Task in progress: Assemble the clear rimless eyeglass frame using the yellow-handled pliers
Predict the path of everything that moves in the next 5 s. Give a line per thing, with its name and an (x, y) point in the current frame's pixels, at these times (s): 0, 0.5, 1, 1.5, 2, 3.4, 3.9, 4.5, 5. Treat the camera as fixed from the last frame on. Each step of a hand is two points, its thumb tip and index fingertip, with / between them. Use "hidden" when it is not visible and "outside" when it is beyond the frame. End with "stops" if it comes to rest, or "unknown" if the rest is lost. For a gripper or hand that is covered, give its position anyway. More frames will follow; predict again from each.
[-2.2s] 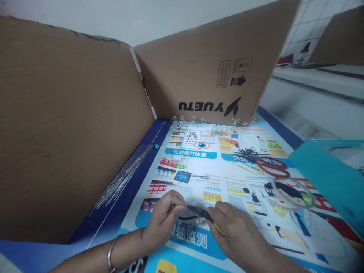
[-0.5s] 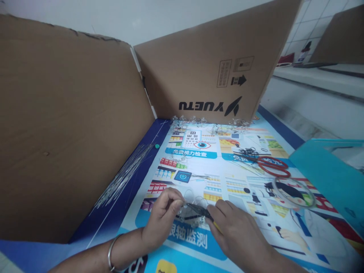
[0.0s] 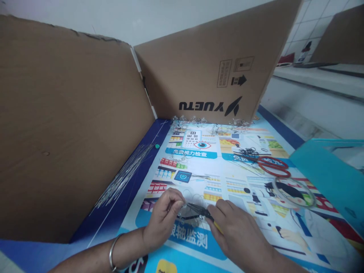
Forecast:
clear rimless eyeglass frame: (191, 214) (192, 215) (192, 216) (192, 216) (191, 216) (193, 209) (197, 208) (196, 209) (194, 207)
left hand: (180, 202)/(182, 208) (181, 204)/(183, 209) (182, 206)/(184, 211) (181, 206)/(183, 211) (182, 206)/(183, 210) (192, 201)/(189, 192) (185, 211)/(186, 209) (184, 202)/(184, 205) (183, 197)/(178, 200)
right hand: (212, 218)/(209, 216) (213, 220)/(210, 219) (214, 219)/(210, 219) (215, 219)/(211, 220) (216, 220)/(211, 221) (199, 192)/(201, 202) (204, 187)/(205, 198) stops

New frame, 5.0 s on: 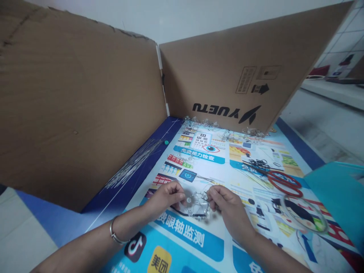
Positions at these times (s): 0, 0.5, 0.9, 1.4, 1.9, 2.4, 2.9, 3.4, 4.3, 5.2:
left hand: (187, 194)/(181, 196) (185, 191)/(181, 195) (196, 200)/(190, 199) (187, 197)/(183, 196) (185, 198)/(183, 198) (189, 207)/(189, 202) (183, 209)/(192, 188) (191, 205)/(194, 193) (185, 194)/(193, 192) (186, 188)/(189, 193)

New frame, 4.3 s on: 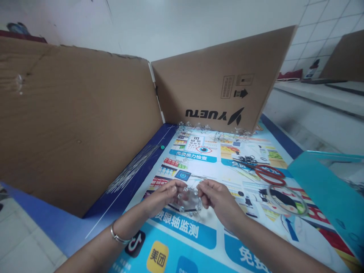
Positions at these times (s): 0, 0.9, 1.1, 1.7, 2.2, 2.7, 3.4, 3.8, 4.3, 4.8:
left hand: (177, 188)/(185, 187) (179, 185)/(183, 189) (181, 187)/(182, 193) (175, 195)/(184, 192) (180, 192)/(179, 189) (176, 196)/(181, 195) (176, 202)/(179, 201) (178, 203)/(182, 203) (179, 204)/(179, 205) (179, 206)/(180, 205)

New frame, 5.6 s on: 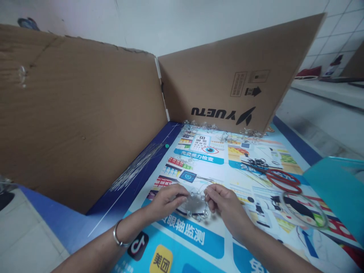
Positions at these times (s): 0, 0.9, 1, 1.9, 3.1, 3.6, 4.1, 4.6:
left hand: (186, 198)/(190, 197) (189, 201)/(185, 199) (189, 201)/(185, 200) (188, 202)/(191, 207) unknown

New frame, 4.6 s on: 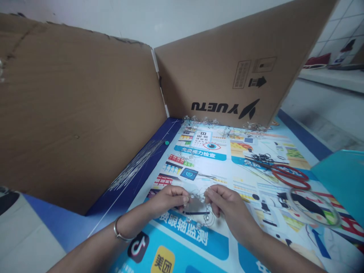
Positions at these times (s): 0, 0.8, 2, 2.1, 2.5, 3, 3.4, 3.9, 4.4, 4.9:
yellow-handled pliers: hidden hidden (233, 197) (233, 197) (222, 200) (226, 205) (231, 207) (215, 220) (206, 213) (206, 213)
right hand: (207, 188)/(208, 202) (204, 191)/(204, 197) (200, 208)/(193, 207) (199, 212)/(192, 208) (225, 208)/(220, 193) (230, 214)/(224, 200) (234, 213)/(232, 208) (221, 223)/(217, 218) (213, 218)/(209, 210) (214, 216)/(210, 212)

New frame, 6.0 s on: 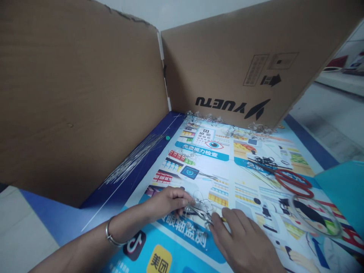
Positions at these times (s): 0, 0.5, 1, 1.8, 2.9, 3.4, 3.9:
clear rimless eyeglass frame: (197, 212) (198, 215) (199, 217) stops
yellow-handled pliers: (209, 218) (213, 219) (214, 220) (216, 222) stops
left hand: (192, 202)/(193, 205) (190, 202)/(194, 204) (193, 211)/(190, 210) (194, 218)/(194, 219) (187, 211)/(191, 216) (192, 215)/(184, 225) (192, 210)/(189, 224)

